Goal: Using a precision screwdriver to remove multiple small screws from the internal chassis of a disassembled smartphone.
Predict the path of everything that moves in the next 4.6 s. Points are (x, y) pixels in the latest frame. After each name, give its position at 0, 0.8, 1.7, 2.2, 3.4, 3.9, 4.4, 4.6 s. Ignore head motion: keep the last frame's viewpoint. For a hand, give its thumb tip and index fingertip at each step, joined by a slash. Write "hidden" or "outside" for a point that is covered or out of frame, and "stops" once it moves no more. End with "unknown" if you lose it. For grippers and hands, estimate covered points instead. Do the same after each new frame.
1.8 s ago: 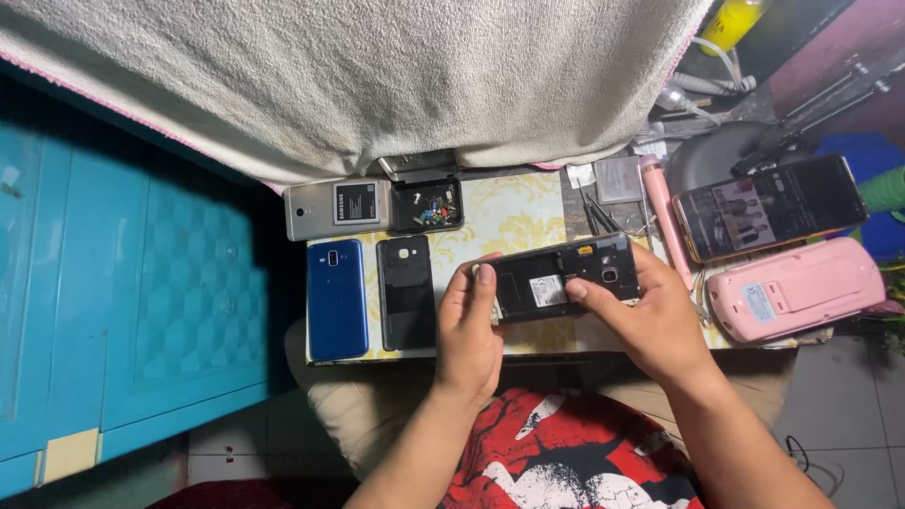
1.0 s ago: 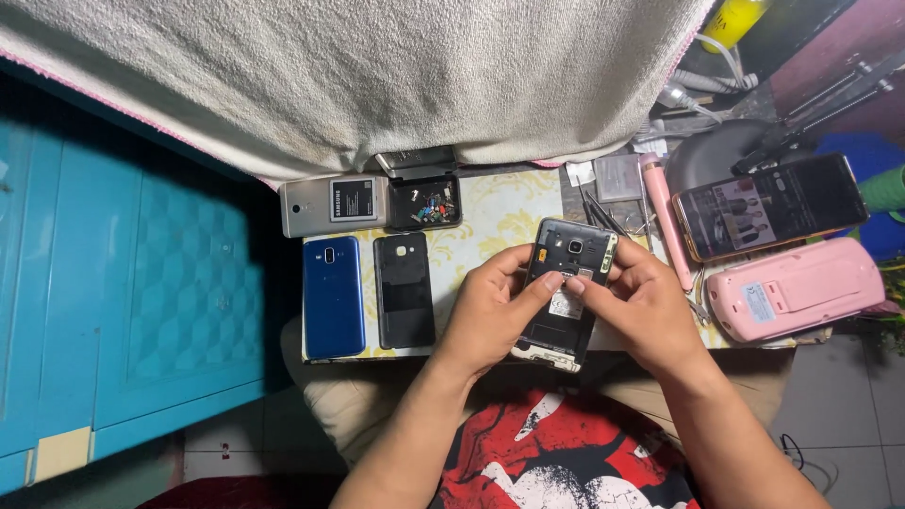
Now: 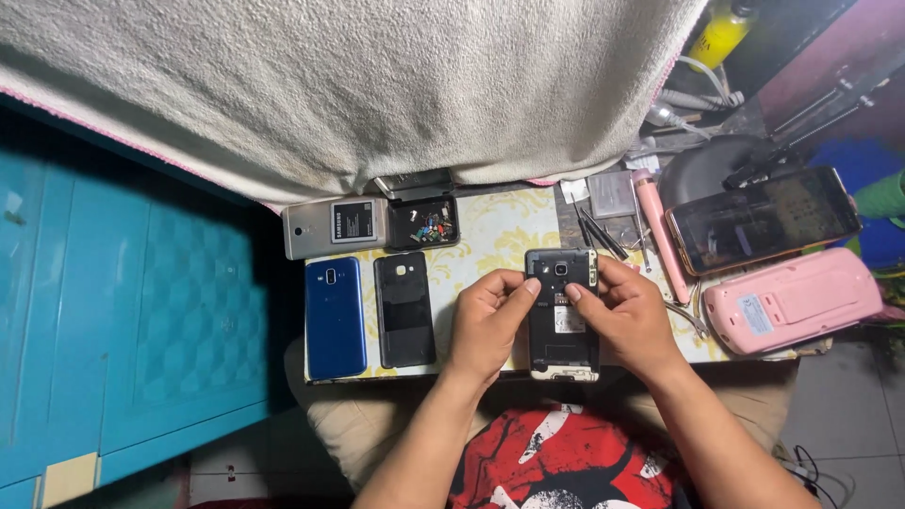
black opened smartphone chassis: (563, 314) (560, 309) (545, 317) (521, 295) (521, 286) (510, 292) (498, 307) (486, 308)
left hand: (533, 281)/(539, 291) (551, 296)/(549, 273) (491, 263)/(511, 287) (550, 294)/(535, 254) (475, 322)/(451, 245) (520, 317)/(444, 253) (499, 289)/(470, 229) (479, 280)/(466, 225)
right hand: (576, 290)/(569, 263) (563, 288)/(564, 298) (571, 292)/(549, 303) (567, 292)/(555, 314) (574, 319)/(570, 297) (563, 305)/(569, 264) (546, 344)/(541, 326) (616, 276)/(615, 262)

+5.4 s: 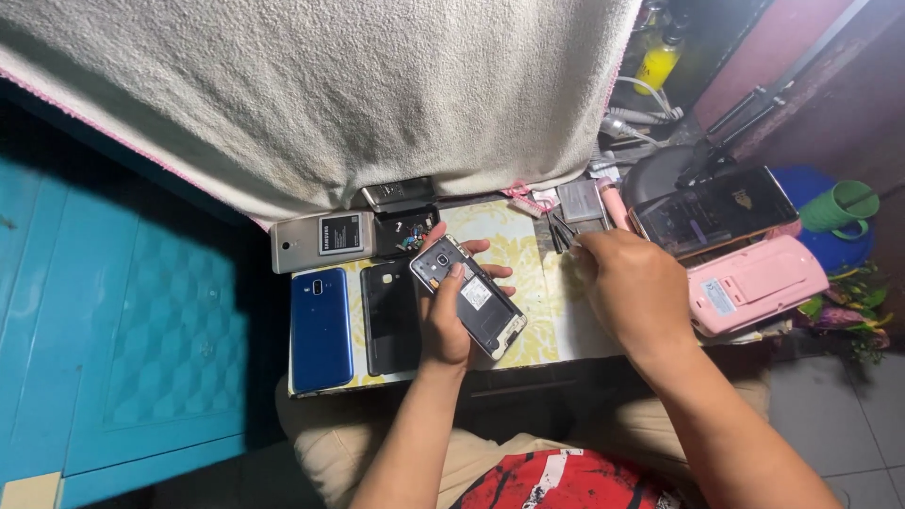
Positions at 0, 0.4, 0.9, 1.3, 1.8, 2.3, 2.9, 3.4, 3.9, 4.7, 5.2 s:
black opened smartphone chassis: (468, 297) (469, 294) (469, 294) (468, 299) (455, 301) (421, 398) (382, 411) (431, 355) (481, 298) (481, 298) (476, 311)
thin black precision screwdriver: (557, 240) (554, 229) (564, 262) (556, 266) (510, 214) (412, 269) (410, 288) (459, 238) (523, 230) (519, 231) (513, 244)
left hand: (457, 266)/(443, 225) (461, 263)/(444, 223) (463, 263)/(452, 222) (455, 266)/(445, 230) (436, 273)/(424, 243) (413, 378)/(399, 337) (362, 384)/(359, 351) (356, 327)/(399, 277) (428, 259)/(471, 226) (437, 259)/(471, 226) (443, 265)/(480, 235)
right hand: (580, 255)/(582, 248) (556, 248)/(573, 250) (577, 272)/(578, 273) (566, 280)/(562, 280) (507, 225)/(510, 209) (416, 269)/(416, 266) (408, 291)/(408, 290) (462, 230)/(457, 225) (523, 223)/(523, 222) (516, 224)/(515, 223) (509, 223)/(548, 246)

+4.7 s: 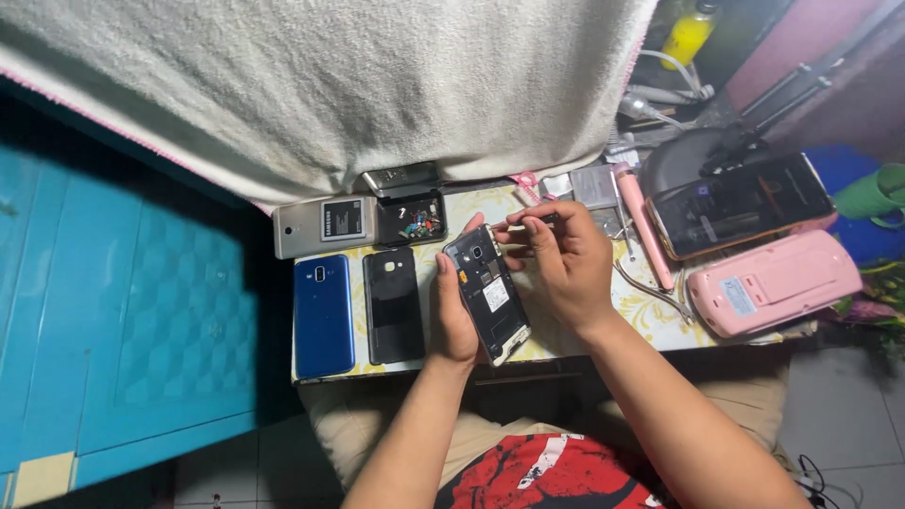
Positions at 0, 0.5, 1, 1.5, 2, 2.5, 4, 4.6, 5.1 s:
black opened smartphone chassis: (486, 294) (481, 309) (481, 311) (481, 312) (481, 311) (482, 309) (486, 310) stops
thin black precision screwdriver: (529, 225) (521, 241) (524, 244) stops
left hand: (441, 254)/(478, 218) (447, 261)/(487, 228) (449, 265)/(491, 232) (445, 263)/(492, 231) (442, 260)/(495, 228) (439, 261)/(487, 236) (446, 258)/(484, 247) (447, 256)/(485, 243) (460, 259)/(489, 248)
right hand: (525, 220)/(524, 217) (517, 220)/(558, 244) (531, 247)/(549, 234) (525, 249)/(548, 237) (523, 244)/(553, 240) (536, 247)/(564, 252) (545, 242)/(557, 242) (558, 230)/(554, 236) (522, 236)/(548, 276)

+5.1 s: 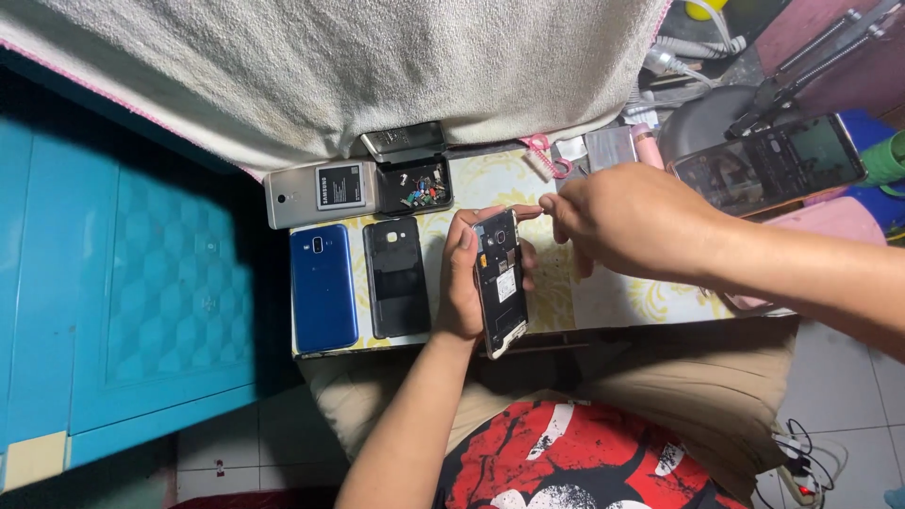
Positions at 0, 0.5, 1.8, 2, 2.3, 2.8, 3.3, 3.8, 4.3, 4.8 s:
black opened smartphone chassis: (501, 283) (497, 283) (487, 322) (483, 295) (479, 295) (481, 295) (485, 301) stops
thin black precision screwdriver: (542, 212) (548, 181) (494, 200) (517, 213) (505, 242) (508, 243) (519, 245) (525, 245) (532, 240) (532, 243)
left hand: (468, 229)/(498, 217) (451, 226)/(509, 215) (419, 280)/(460, 244) (420, 254)/(460, 224) (422, 248)/(459, 225) (427, 250)/(461, 228) (450, 260)/(481, 232) stops
right hand: (536, 203)/(562, 247) (564, 170)/(573, 223) (497, 212)/(487, 201) (532, 215)/(527, 204) (511, 242)/(503, 232) (512, 245)/(504, 234) (533, 246)/(511, 239) (518, 241)/(541, 251) (541, 242)/(541, 230) (532, 251)/(555, 241)

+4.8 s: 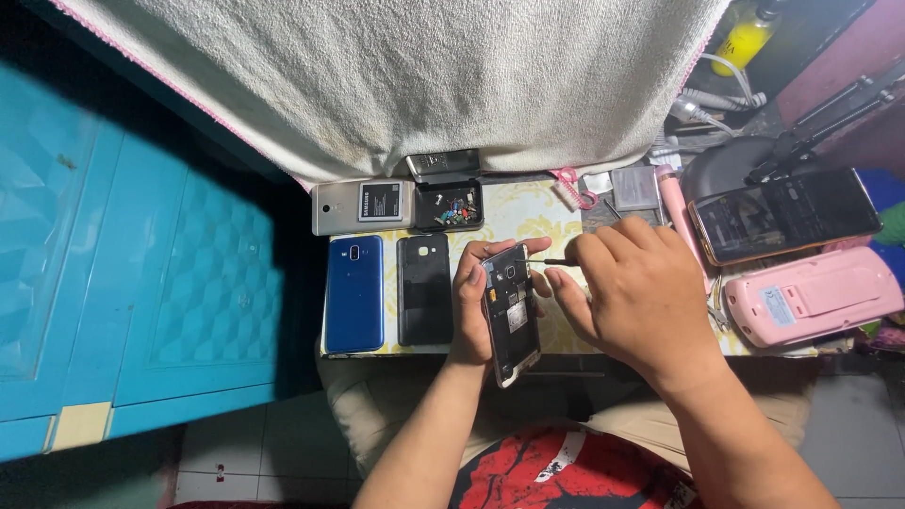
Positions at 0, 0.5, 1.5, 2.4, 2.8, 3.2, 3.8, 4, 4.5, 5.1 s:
black opened smartphone chassis: (511, 314) (509, 313) (511, 316) (512, 314) (514, 309) (515, 307) (514, 309) (501, 303) (431, 389) (450, 335)
thin black precision screwdriver: (557, 262) (547, 263) (557, 264) (548, 265) (549, 266) (552, 261) (556, 257) (572, 207) (436, 274) (467, 227)
left hand: (478, 269)/(508, 251) (474, 268)/(506, 252) (479, 269)/(509, 251) (477, 269)/(511, 252) (481, 262)/(513, 249) (484, 260)/(514, 247) (483, 261)/(513, 246) (459, 256)/(489, 243) (364, 361)/(394, 329) (383, 308)/(413, 276)
right hand: (557, 268)/(579, 261) (555, 260)/(577, 274) (558, 272)/(568, 256) (563, 268)/(579, 268) (595, 271)/(585, 270) (580, 263)/(586, 262) (564, 242)/(574, 292) (592, 209)/(619, 233) (443, 280)/(434, 269) (474, 238)/(461, 228)

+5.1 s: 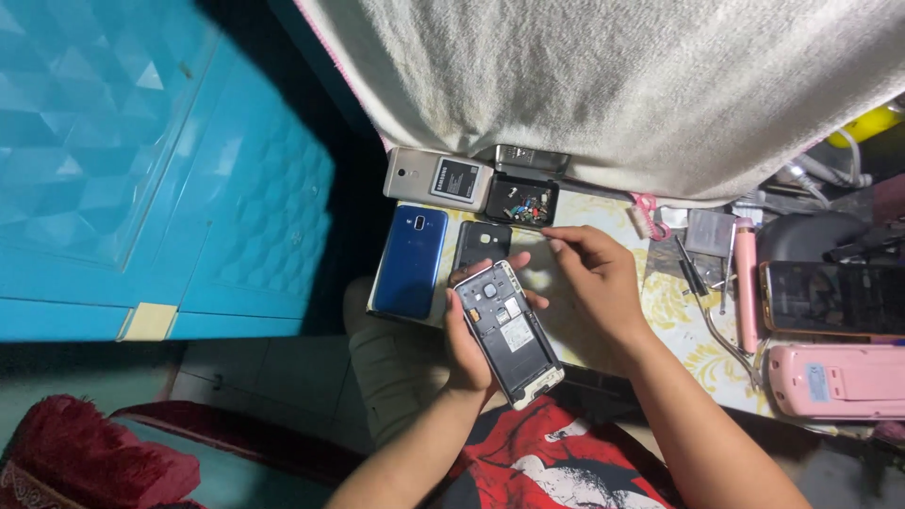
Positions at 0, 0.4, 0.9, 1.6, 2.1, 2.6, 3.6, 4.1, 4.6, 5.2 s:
black opened smartphone chassis: (508, 334) (592, 290) (591, 289) (592, 292) (597, 295) (604, 298) (603, 297) (602, 297) (597, 301) (603, 297)
thin black precision screwdriver: (549, 235) (625, 254) (627, 254) (629, 256) (634, 263) (648, 255) (640, 266) (636, 267) stops
left hand: (450, 291)/(485, 268) (554, 234)/(596, 220) (555, 236)/(595, 223) (568, 238)/(605, 228) (582, 239)/(614, 233) (595, 236)/(634, 229) (584, 240)/(620, 234) (582, 239)/(618, 233) (579, 239)/(613, 235) (585, 240)/(621, 235)
right hand: (552, 247)/(542, 235) (628, 262)/(624, 251) (627, 259)/(619, 249) (644, 267)/(635, 263) (645, 254)/(663, 258) (657, 267)/(645, 244) (655, 266)/(671, 277) (651, 269)/(668, 279) (676, 274)/(664, 267) (646, 271)/(676, 284)

